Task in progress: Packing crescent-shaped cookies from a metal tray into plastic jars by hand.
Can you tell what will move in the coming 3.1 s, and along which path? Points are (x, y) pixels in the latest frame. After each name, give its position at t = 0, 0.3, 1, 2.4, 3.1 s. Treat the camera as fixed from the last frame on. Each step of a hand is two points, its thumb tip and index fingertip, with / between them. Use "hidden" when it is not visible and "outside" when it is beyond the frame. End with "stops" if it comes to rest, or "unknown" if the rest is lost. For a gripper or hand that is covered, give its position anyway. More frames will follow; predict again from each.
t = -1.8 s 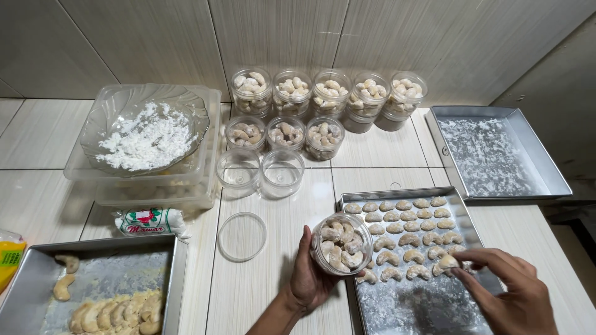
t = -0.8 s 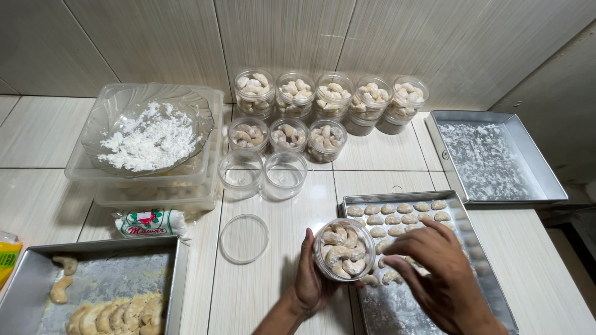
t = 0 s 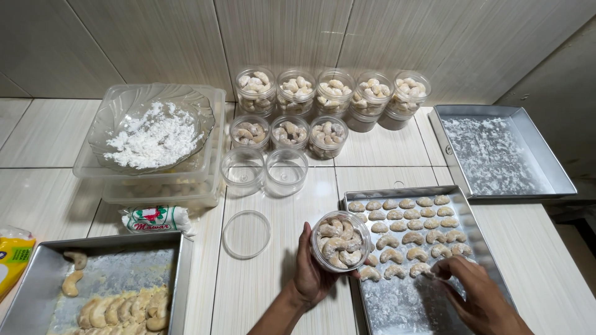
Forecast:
clear plastic jar: (340, 241) (339, 241) (322, 260) (238, 321) (256, 296)
clear round jar lid: (247, 234) (247, 234) (247, 234) (231, 238) (277, 275)
left hand: (306, 225)/(348, 219) (304, 225)/(347, 219) (281, 247)/(330, 235) (196, 326)/(233, 285) (212, 290)/(261, 270)
right hand: (438, 288)/(433, 279) (437, 273)/(450, 287) (457, 295)/(434, 262) (208, 272)/(203, 220) (246, 330)/(234, 253)

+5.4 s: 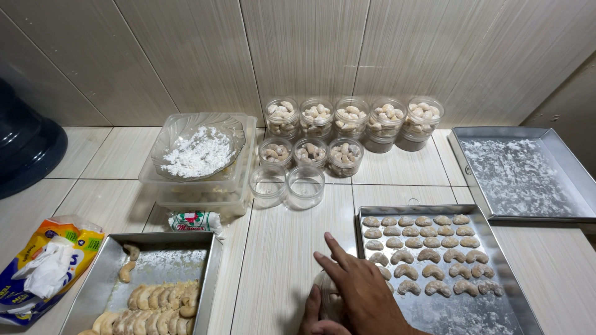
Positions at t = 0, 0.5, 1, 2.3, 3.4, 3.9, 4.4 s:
clear plastic jar: hidden hidden (330, 297) (385, 166) (379, 158) (384, 161) (384, 161)
clear round jar lid: (334, 291) (329, 300) (332, 294) (386, 162) (380, 153) (386, 156) (386, 156)
clear plastic jar: (304, 187) (304, 187) (304, 187) (304, 187) (304, 187) (306, 185) (322, 204)
clear round jar lid: (304, 181) (304, 181) (304, 181) (304, 181) (304, 181) (306, 180) (321, 199)
right hand: (315, 316)/(314, 262) (325, 317)/(303, 306) (322, 325)/(309, 257) (375, 180)/(396, 142) (366, 167)/(392, 131) (289, 202)/(309, 160) (305, 221)/(326, 178)

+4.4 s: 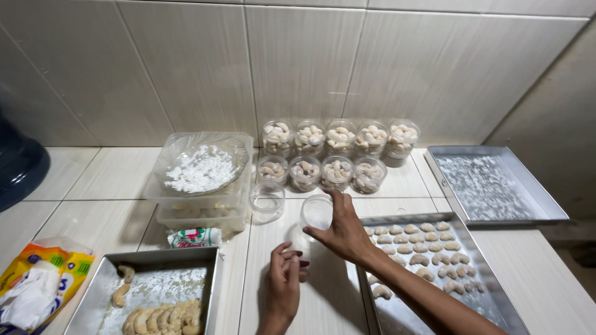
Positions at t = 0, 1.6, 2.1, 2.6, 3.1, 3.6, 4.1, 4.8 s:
clear plastic jar: (319, 216) (326, 291) (320, 292) (324, 294) (329, 297) (330, 310) (322, 297) (336, 284)
clear round jar lid: (319, 211) (359, 272) (343, 268) (343, 264) (327, 288) (335, 232) (318, 222) (322, 224)
left hand: (295, 260)/(292, 244) (317, 281)/(329, 266) (321, 292)/(313, 269) unknown
right hand: (307, 231)/(325, 190) (351, 296)/(352, 244) (335, 292)/(339, 250) (323, 303)/(317, 272) (312, 322)/(314, 260) (317, 246)/(327, 205) (294, 241)/(308, 199) (404, 281)/(404, 268)

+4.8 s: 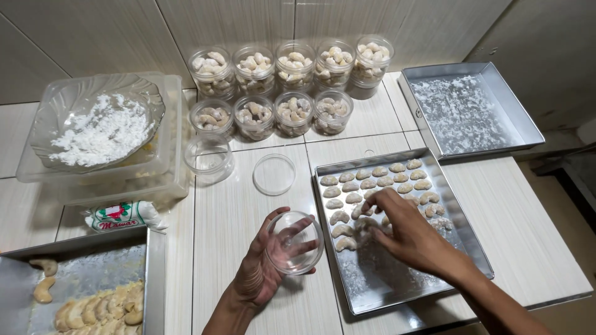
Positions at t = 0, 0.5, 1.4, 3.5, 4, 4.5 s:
clear plastic jar: (293, 243) (296, 227) (309, 238) (304, 229) stops
sugared crescent cookie: (346, 244) (346, 244) (355, 234) (293, 240) stops
left hand: (264, 237)/(285, 206) (268, 223)/(286, 194) (281, 226)/(302, 203) (274, 212)/(294, 198) stops
right hand: (368, 230)/(368, 216) (364, 259)/(365, 247) (364, 245)/(361, 230) unknown

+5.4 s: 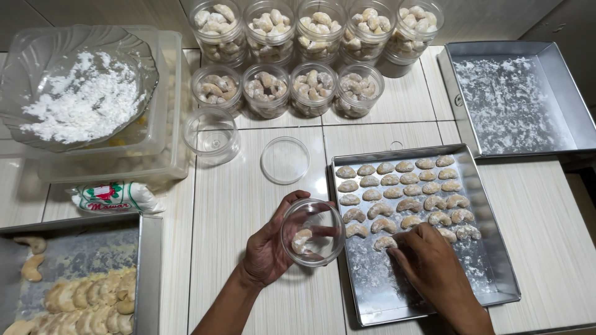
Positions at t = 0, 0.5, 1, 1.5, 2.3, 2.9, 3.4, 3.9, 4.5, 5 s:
clear plastic jar: (312, 233) (316, 238) (317, 240) (314, 240) (310, 235) (311, 236) (318, 243) (314, 246) (310, 242) (308, 238)
sugared crescent cookie: (301, 240) (302, 247) hidden hidden (290, 234) (288, 238) (298, 248) hidden hidden hidden
sugared crescent cookie: (385, 243) (347, 244) hidden hidden (302, 247) (300, 250) (309, 260) hidden hidden hidden
sugared crescent cookie: (416, 246) (416, 246) (416, 246) (416, 246) (417, 241) (418, 239) (367, 249) hidden hidden hidden
left hand: (282, 219)/(306, 191) (286, 222)/(310, 195) (291, 222)/(313, 197) (290, 221)/(314, 197) (283, 221)/(308, 192) (275, 234)/(302, 192) (282, 238)/(315, 198) (292, 234)/(321, 201) (288, 235)/(316, 197) (272, 217)/(310, 192)
right hand: (393, 254)/(398, 246) (361, 255)/(365, 238) (309, 241)/(316, 234) (313, 249)/(311, 239) (432, 252)/(435, 244) (427, 252)/(435, 244) (376, 271)/(385, 258) (304, 243)/(319, 238) (297, 243)/(314, 240) (311, 256)/(316, 243)

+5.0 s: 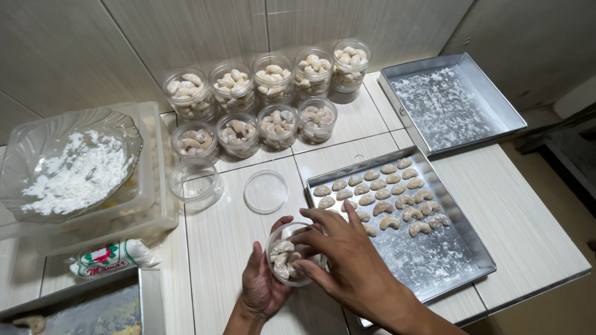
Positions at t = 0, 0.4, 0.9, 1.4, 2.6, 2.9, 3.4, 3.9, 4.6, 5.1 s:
clear plastic jar: (295, 254) (290, 255) (288, 252) (321, 245) (313, 243) (311, 243) (307, 237) (312, 235) (316, 240) (320, 238)
sugared crescent cookie: hidden (276, 249) (279, 248) (307, 242) hidden hidden hidden hidden hidden hidden
sugared crescent cookie: hidden (279, 265) (282, 264) (313, 257) hidden hidden hidden hidden hidden hidden
sugared crescent cookie: hidden (294, 265) (298, 263) (331, 254) hidden hidden hidden hidden hidden hidden
sugared crescent cookie: (419, 228) (419, 228) (419, 228) (419, 233) hidden hidden (314, 244) (321, 241) (324, 243) (329, 240)
sugared crescent cookie: (439, 221) (439, 221) (439, 221) (439, 221) (439, 221) (439, 221) (439, 221) (442, 225) (438, 230) (415, 220)
left hand: (259, 241)/(290, 214) (261, 236)/(293, 210) (259, 233)/(297, 214) (293, 229)/(315, 204) (279, 236)/(304, 205) (280, 236)/(305, 206) (263, 228)/(297, 199) (280, 222)/(299, 196) (284, 226)/(307, 198) (285, 225)/(309, 197)
right hand: (298, 266)/(300, 255) (397, 287)/(402, 284) (426, 252)/(427, 238) (427, 241)/(427, 229) (307, 239)/(315, 239) (309, 243)/(308, 239) (391, 261)/(400, 267) (454, 246)/(452, 229) (445, 239)/(450, 232) (420, 239)/(425, 229)

